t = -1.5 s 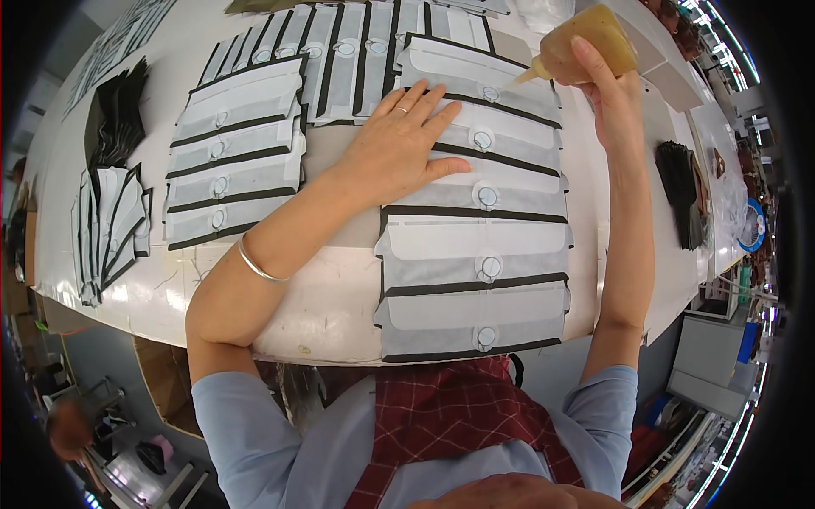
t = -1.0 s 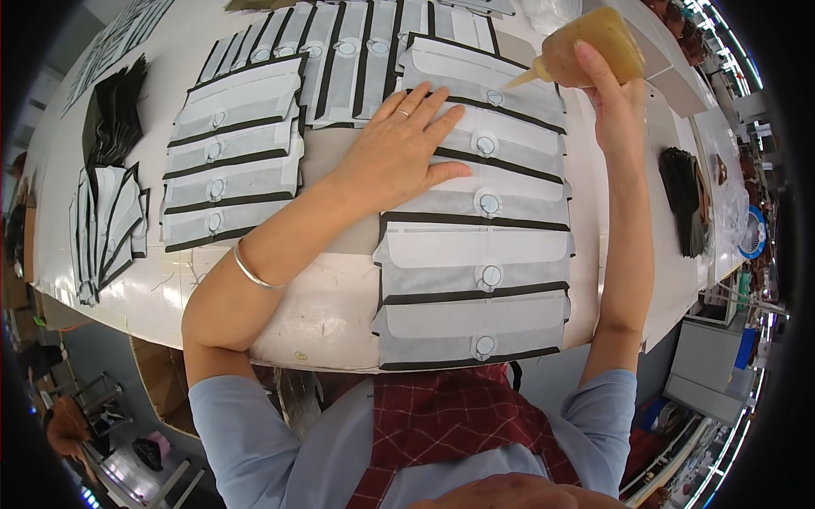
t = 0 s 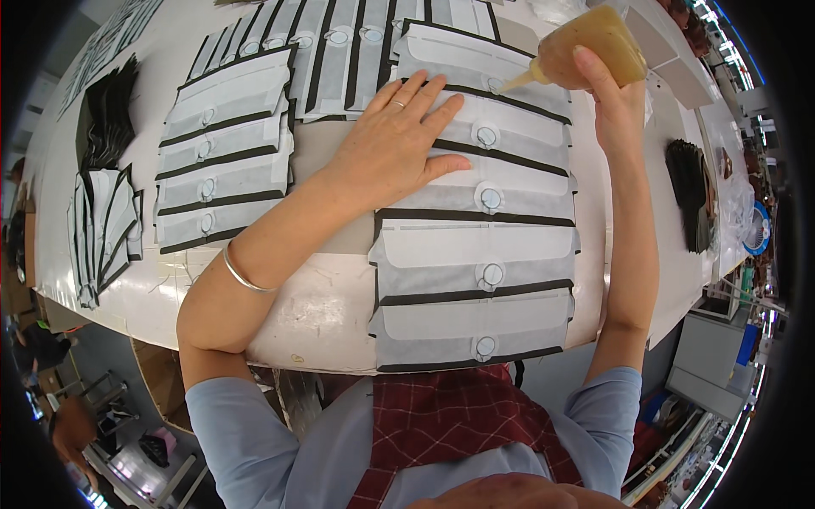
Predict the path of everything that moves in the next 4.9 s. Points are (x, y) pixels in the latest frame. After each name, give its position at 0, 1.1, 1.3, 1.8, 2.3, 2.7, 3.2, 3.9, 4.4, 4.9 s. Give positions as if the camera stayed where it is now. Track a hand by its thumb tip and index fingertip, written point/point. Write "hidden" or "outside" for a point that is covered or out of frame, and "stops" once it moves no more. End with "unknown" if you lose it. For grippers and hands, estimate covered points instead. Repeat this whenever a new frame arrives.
squeeze bottle of amber glue: (588, 51) (577, 53) (614, 62) (630, 99) (580, 83) (576, 87) (713, 157) (598, 146) (614, 164) (648, 240)
right hand: (581, 51)/(579, 33) (565, 64)/(571, 44) (604, 72)/(611, 48) (644, 94)/(617, 66) (566, 83)/(561, 62) (552, 100)/(557, 67) (736, 171)/(698, 102) (582, 161)/(576, 122) (599, 190)/(601, 127) (668, 276)/(644, 175)

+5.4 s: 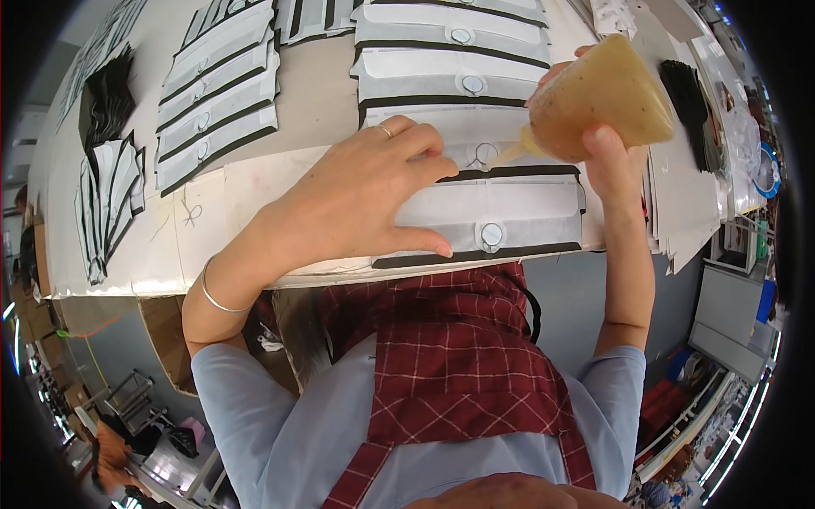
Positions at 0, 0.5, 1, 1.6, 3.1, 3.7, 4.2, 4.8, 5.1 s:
squeeze bottle of amber glue: (596, 103) (606, 111) (666, 144) (605, 178) (558, 95) (508, 124) (507, 181) (704, 94) (512, 45)
left hand: (439, 249)/(446, 173) (437, 246)/(446, 171) (433, 247)/(444, 172) (425, 235)/(448, 169) (317, 161)/(358, 142) (334, 174)/(371, 172) (338, 172)/(373, 172) (324, 163)/(364, 155) (313, 120)/(360, 106)
right hand: (578, 128)/(578, 58) (570, 155)/(572, 56) (686, 196)/(660, 74) (610, 224)/(582, 109) (572, 111)/(549, 62) (498, 151)/(496, 102) (490, 241)/(488, 126) (745, 127)/(675, 34) (526, 32)/(493, 21)

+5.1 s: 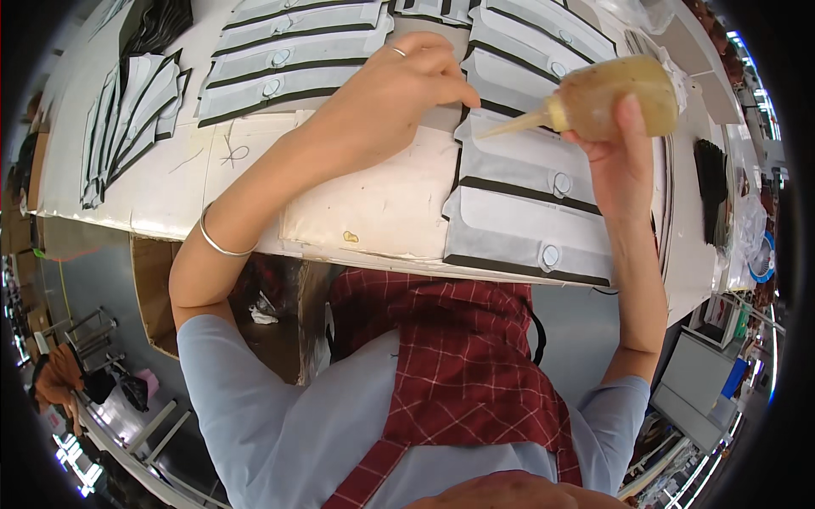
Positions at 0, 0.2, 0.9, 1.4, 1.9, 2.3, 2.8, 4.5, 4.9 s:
squeeze bottle of amber glue: (613, 99) (597, 89) (640, 115) (585, 35) (584, 48) (632, 28) (575, 3) outside (636, 16)
left hand: (409, 97)/(462, 100) (427, 100)/(473, 106) (425, 92)/(468, 100) (430, 30)/(475, 40) (433, 34)/(473, 46) outside/(473, 1) (429, 1)/(480, 13) outside outside
right hand: (633, 97)/(599, 72) (604, 82)/(578, 65) (676, 118)/(622, 78) (589, 25)/(565, 18) (588, 38)/(558, 30) (647, 25)/(615, 7) outside outside (666, 20)/outside

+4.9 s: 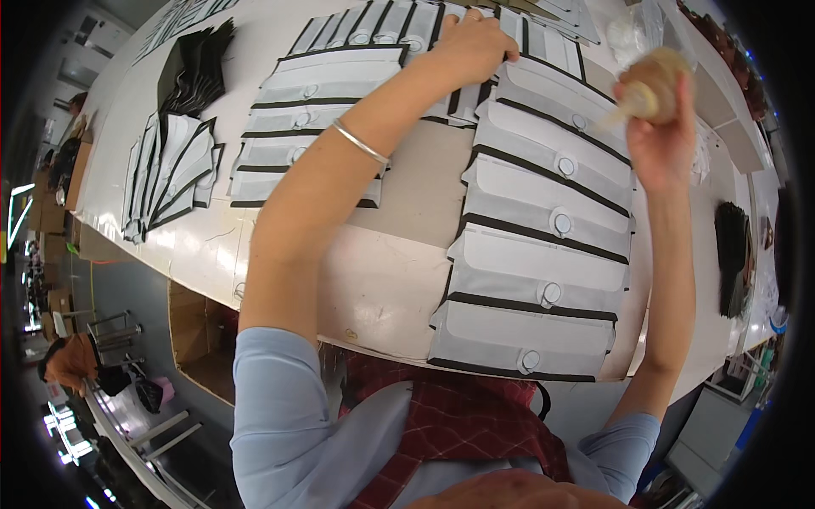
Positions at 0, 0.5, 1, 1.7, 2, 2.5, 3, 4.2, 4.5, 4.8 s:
squeeze bottle of amber glue: (653, 87) (709, 162) (697, 139) (694, 148) (701, 160) (699, 171) (697, 186) (702, 227) (707, 239) (710, 265)
left hand: (480, 51)/(509, 57) (568, 81)/(587, 87) (585, 117)/(617, 140) (583, 125)/(616, 149) (584, 126)/(617, 149) (570, 154)/(611, 180) (564, 170)/(604, 198) unknown
right hand: (684, 88)/(645, 63) (716, 154)/(708, 140) (701, 131)/(693, 122) (697, 142)/(687, 132) (711, 156)/(698, 141) (707, 168)/(695, 153) (702, 181)/(688, 164) (707, 227)/(694, 204) (724, 242)/(699, 213) (727, 270)/(706, 237)

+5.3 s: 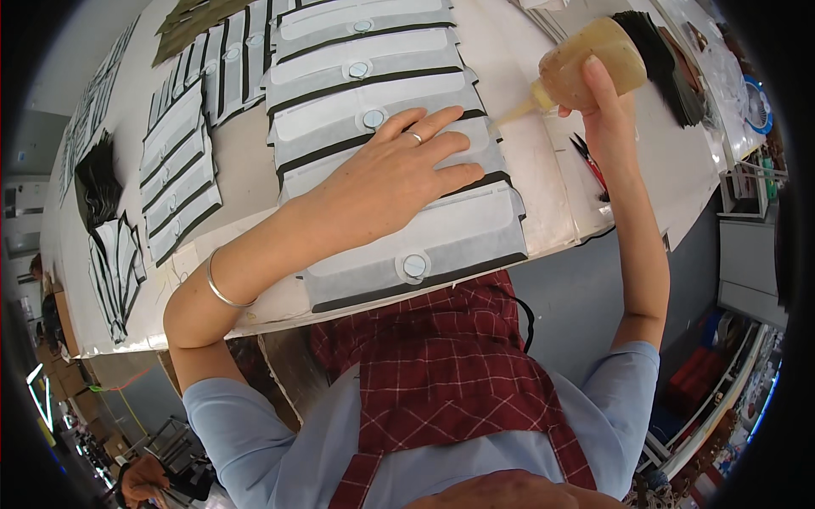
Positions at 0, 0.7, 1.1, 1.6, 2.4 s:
squeeze bottle of amber glue: (590, 66) (637, 99) (632, 146) (623, 153) (674, 113)
left hand: (420, 176)/(474, 170) (424, 175)/(472, 169) (441, 230)/(494, 221) (454, 253)/(497, 239) (417, 222)/(485, 217)
right hand: (590, 62)/(573, 47) (673, 95)/(617, 69) (656, 148)/(617, 113) (629, 155)/(602, 129) (689, 123)/(684, 92)

